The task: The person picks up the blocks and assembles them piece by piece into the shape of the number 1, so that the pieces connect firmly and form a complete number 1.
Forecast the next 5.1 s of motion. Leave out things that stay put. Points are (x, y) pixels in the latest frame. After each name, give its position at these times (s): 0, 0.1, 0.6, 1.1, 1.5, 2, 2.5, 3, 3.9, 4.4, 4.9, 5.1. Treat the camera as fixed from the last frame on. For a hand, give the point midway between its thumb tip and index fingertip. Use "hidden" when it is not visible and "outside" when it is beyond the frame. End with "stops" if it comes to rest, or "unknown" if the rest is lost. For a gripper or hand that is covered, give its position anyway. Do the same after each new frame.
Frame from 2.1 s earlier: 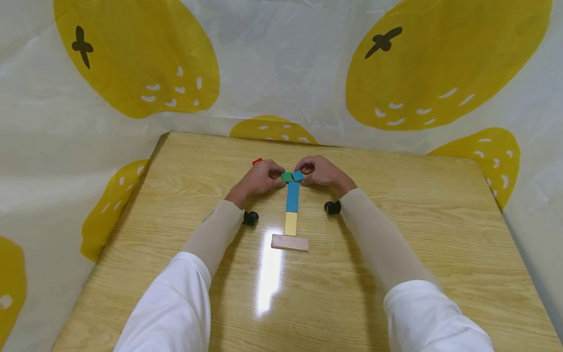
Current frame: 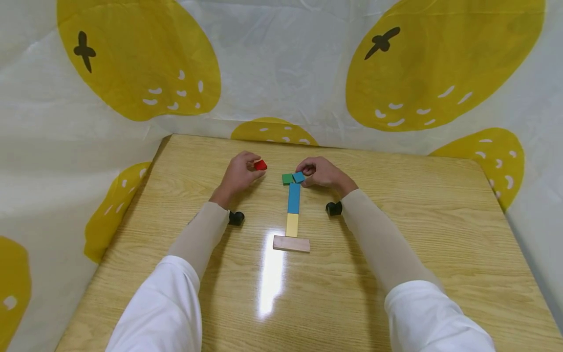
small red cube block: (260, 165) (260, 165) (260, 166) (261, 166) (262, 169) (264, 172) (266, 177) (269, 180) (273, 181) stops
left hand: (267, 166) (266, 166) (264, 168) (264, 168) (266, 171) (267, 174) (270, 179) (274, 182) (278, 184) stops

